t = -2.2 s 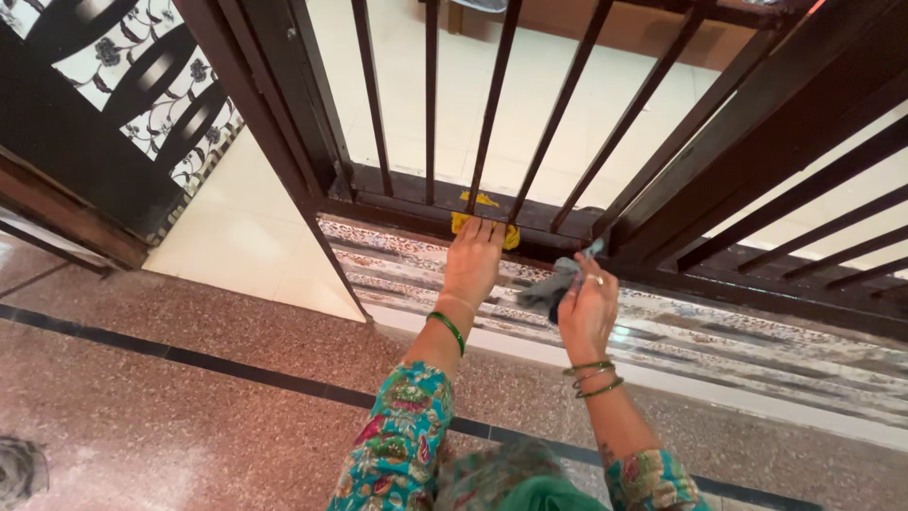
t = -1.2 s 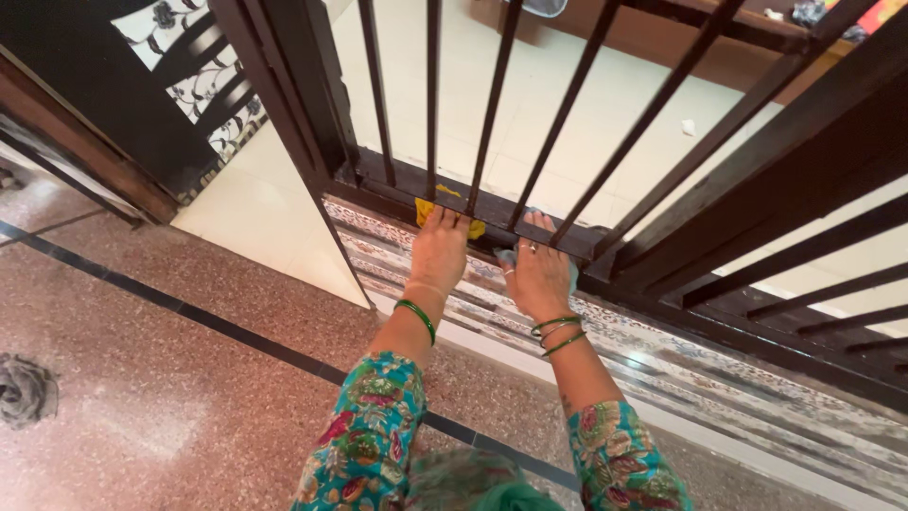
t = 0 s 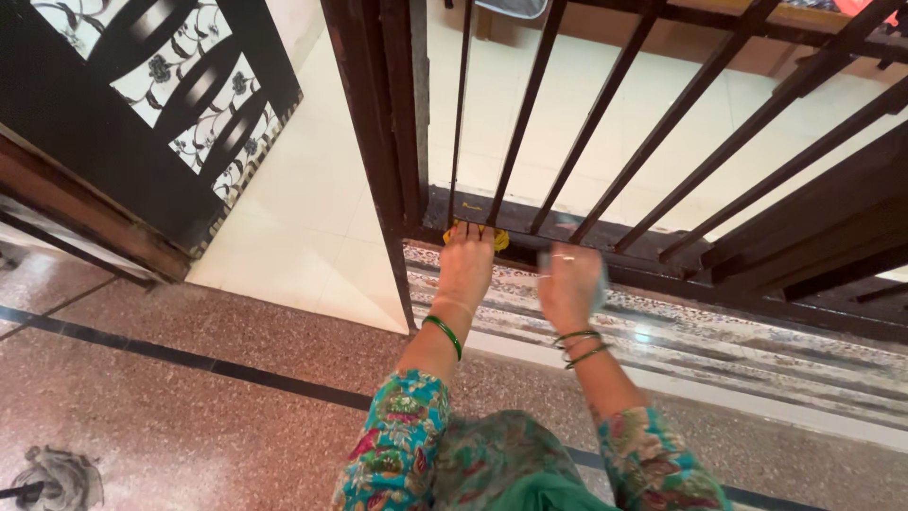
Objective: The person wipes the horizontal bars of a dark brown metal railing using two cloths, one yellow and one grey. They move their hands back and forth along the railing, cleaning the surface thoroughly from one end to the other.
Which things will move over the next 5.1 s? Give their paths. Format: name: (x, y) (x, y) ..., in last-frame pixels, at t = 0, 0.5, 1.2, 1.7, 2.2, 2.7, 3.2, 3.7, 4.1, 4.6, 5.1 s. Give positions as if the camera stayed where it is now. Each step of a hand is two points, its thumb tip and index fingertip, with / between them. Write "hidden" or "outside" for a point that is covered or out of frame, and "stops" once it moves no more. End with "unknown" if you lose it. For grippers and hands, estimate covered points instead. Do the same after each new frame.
yellow cloth: (477, 234) (469, 229) (465, 241) (426, 216) (429, 232) (451, 210) stops
grey cloth: (575, 270) (541, 253) (566, 264) (556, 269) (555, 267) (556, 262) (516, 255) (540, 208) (534, 240) (593, 208) (555, 221)
left hand: (483, 245)/(485, 233) (493, 242)/(492, 226) (458, 262)/(468, 228) (421, 235)/(422, 200) (432, 250)/(426, 222) (455, 232)/(455, 198) (465, 221)/(464, 222) stops
right hand: (544, 263)/(555, 254) (508, 268)/(508, 223) (532, 278)/(548, 236) (519, 284)/(545, 237) (518, 282)/(542, 233) (527, 279)/(541, 236) (538, 271)/(526, 233) (515, 234)/(505, 178) (511, 268)/(490, 220) (604, 236)/(610, 192) (563, 253)/(557, 201)

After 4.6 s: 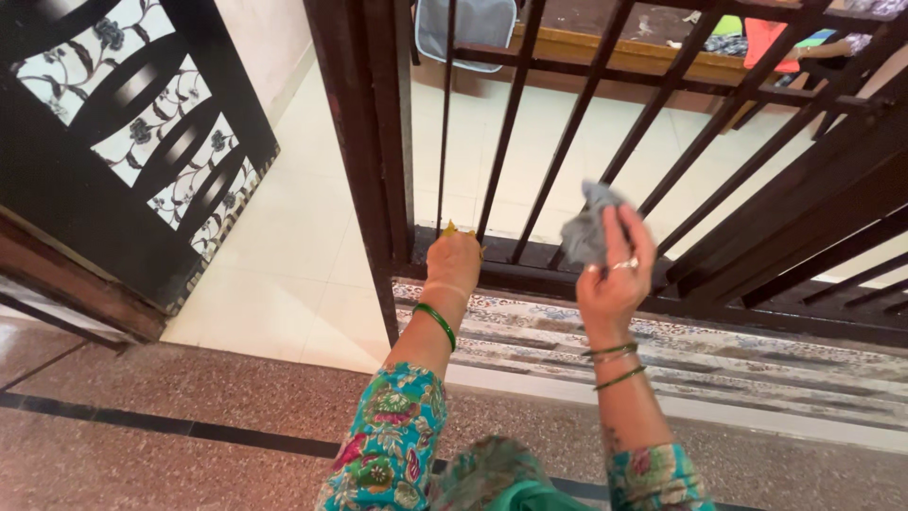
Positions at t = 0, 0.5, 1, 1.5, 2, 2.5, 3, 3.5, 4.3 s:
grey cloth: (592, 227) (556, 242) (547, 267) (575, 276) (614, 235) (587, 268) (625, 277) (658, 247) (618, 289)
right hand: (603, 252)/(606, 211) (565, 271)/(556, 223) (553, 294)/(543, 256) (587, 297)/(578, 265) (625, 252)/(622, 209) (598, 289)/(591, 256) (642, 301)/(635, 270) (664, 275)/(666, 233) (631, 315)/(625, 285)

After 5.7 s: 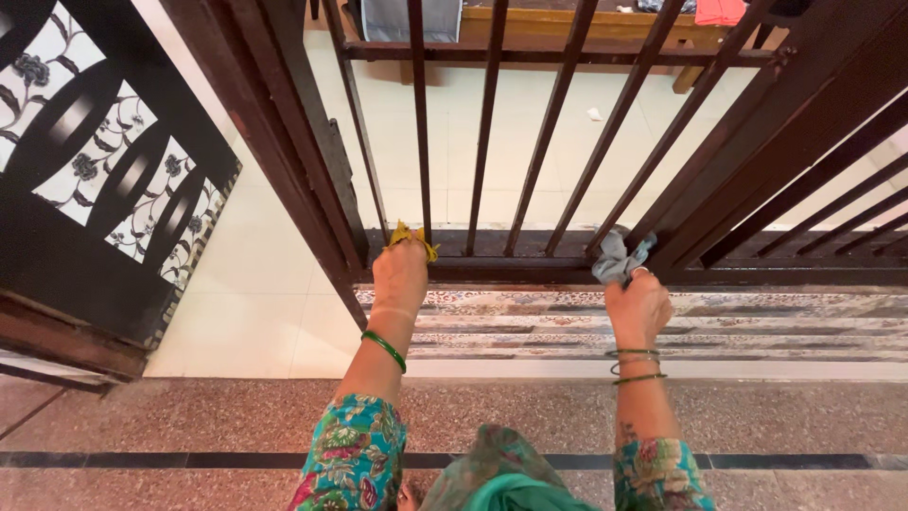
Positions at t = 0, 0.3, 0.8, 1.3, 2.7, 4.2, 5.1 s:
yellow cloth: (411, 240) (415, 242) (422, 168) (429, 220) (385, 225) (436, 247) (487, 219)
grey cloth: (619, 258) (603, 233) (599, 231) stops
left hand: (415, 246)/(413, 253) (431, 255)/(427, 251) (434, 184)/(415, 154) (440, 225)/(419, 212) (396, 229)/(384, 226) (440, 257)/(426, 245) (491, 232)/(467, 200)
right hand: (615, 279)/(627, 276) (599, 262)/(612, 249) (595, 251)/(632, 220) (588, 258)/(633, 233) stops

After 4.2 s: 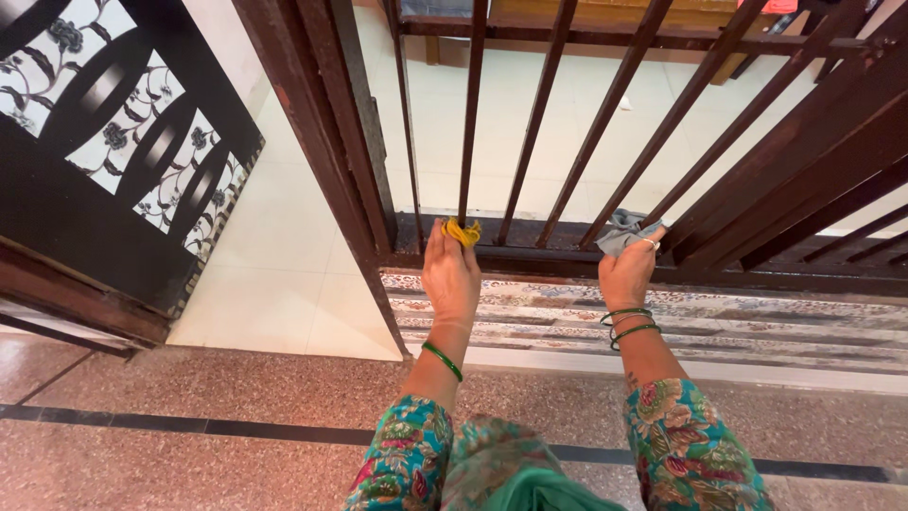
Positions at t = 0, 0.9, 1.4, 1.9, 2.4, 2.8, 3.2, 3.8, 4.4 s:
yellow cloth: (461, 233) (517, 206) (508, 237) (579, 197) (563, 225) (566, 218) (570, 206) stops
grey cloth: (626, 233) (626, 232) (628, 233) (625, 235) (628, 232) (625, 235) (625, 233) (618, 194) (617, 259)
left hand: (465, 243)/(451, 230) (520, 220)/(498, 186) (509, 246)/(494, 226) (572, 211)/(565, 173) (553, 241)/(554, 224) (570, 234)/(546, 177) (565, 217)/(554, 196) (559, 222)/(554, 210) (561, 222)/(554, 209)
right hand: (615, 253)/(666, 224) (615, 252)/(664, 228) (619, 253)/(667, 225) (615, 256)/(661, 228) (617, 254)/(666, 227) (618, 255)/(660, 227) (618, 259)/(655, 227) (608, 220)/(650, 177) (614, 273)/(625, 247)

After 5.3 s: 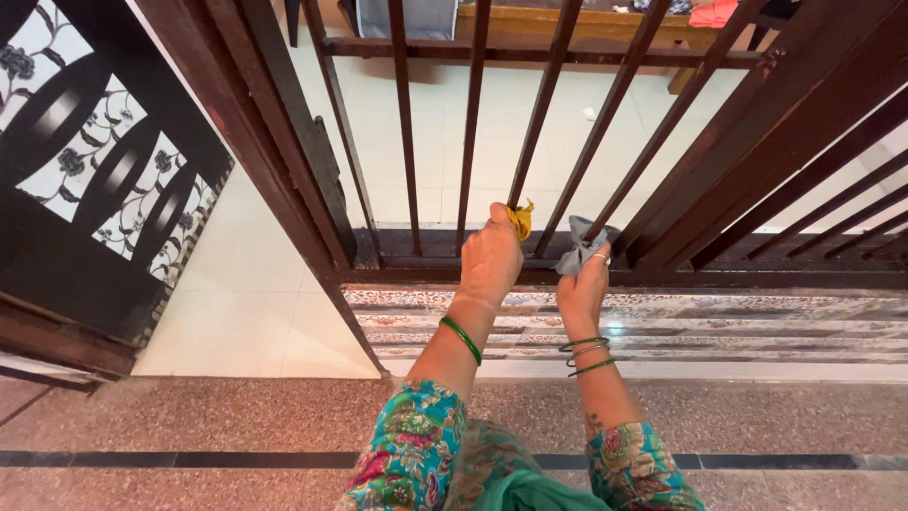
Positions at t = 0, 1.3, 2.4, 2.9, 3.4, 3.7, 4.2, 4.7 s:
yellow cloth: (519, 220) (520, 220) (523, 226) (523, 227) (521, 233) (512, 250) (466, 198) (473, 220)
grey cloth: (585, 246) (616, 267) (584, 249) (568, 247) (556, 222) (545, 242) (534, 252) (516, 286)
left hand: (507, 234)/(499, 220) (509, 235)/(501, 219) (509, 240)/(504, 227) (508, 241)/(503, 227) (507, 243)/(504, 234) (502, 261)/(499, 233) (479, 223)/(437, 170) (474, 239)/(453, 197)
right hand: (574, 268)/(606, 236) (611, 278)/(610, 266) (576, 274)/(612, 243) (561, 269)/(583, 232) (547, 249)/(589, 215) (537, 269)/(572, 232) (535, 282)/(550, 240) (517, 309)/(530, 268)

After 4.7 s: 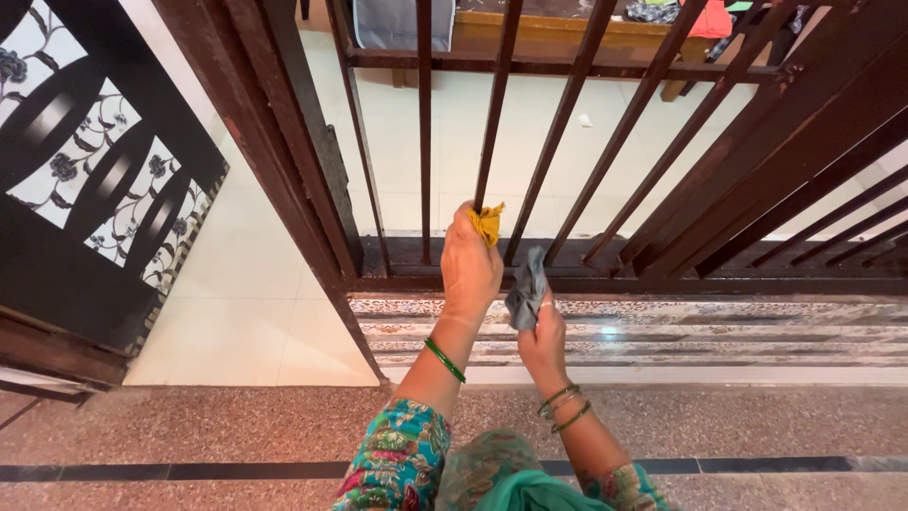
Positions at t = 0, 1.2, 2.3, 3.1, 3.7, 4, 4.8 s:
yellow cloth: (487, 223) (420, 228) (439, 248) (375, 211) (396, 224) (414, 251) (446, 222)
grey cloth: (528, 288) (507, 252) (481, 203) (472, 253) (461, 315) (472, 223) (484, 281)
left hand: (488, 241)/(467, 200) (423, 244)/(394, 208) (437, 265)/(428, 240) (387, 227)/(337, 190) (401, 237)/(374, 204) (416, 263)/(398, 233) (451, 238)/(423, 199)
right hand: (528, 311)/(542, 270) (509, 283)/(523, 238) (493, 226)/(514, 182) (487, 280)/(491, 238) (478, 333)/(467, 294) (479, 248)/(487, 205) (440, 283)/(445, 261)

